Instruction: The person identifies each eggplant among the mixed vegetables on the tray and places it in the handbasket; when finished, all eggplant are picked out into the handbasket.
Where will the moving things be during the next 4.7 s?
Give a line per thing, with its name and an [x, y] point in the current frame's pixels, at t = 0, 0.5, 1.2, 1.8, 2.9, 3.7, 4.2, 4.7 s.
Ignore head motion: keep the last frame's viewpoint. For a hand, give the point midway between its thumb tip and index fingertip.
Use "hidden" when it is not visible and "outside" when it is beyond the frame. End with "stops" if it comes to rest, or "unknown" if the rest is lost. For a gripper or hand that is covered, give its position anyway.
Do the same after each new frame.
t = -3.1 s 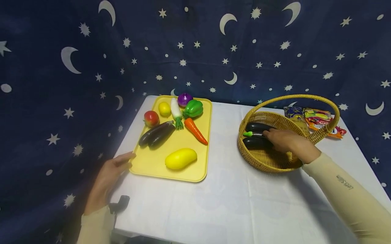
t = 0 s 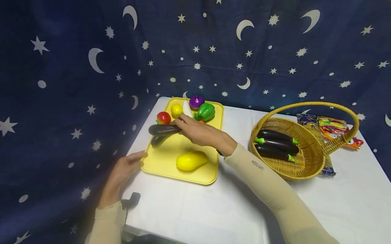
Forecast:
plump dark purple eggplant: [166, 129] [165, 132] [180, 135] [266, 137] [279, 156] [281, 160] stops
right hand: [177, 131] [181, 130] [195, 133] [287, 143] [295, 160] [288, 162] [287, 163] [290, 164]

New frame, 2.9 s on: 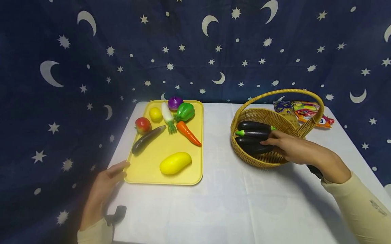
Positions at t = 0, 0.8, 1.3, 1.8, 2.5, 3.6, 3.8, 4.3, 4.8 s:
right hand: [270, 149] [266, 152] [265, 153] [268, 153] [195, 144] [149, 133] [150, 133] [151, 134] [157, 136]

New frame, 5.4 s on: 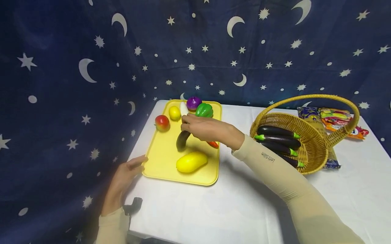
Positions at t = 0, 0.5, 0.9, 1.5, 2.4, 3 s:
slender dark purple eggplant: [185, 136] [211, 133] [248, 133] [283, 129] [276, 125] hidden
right hand: [190, 131] [220, 131] [262, 135] [299, 129] [290, 126] unknown

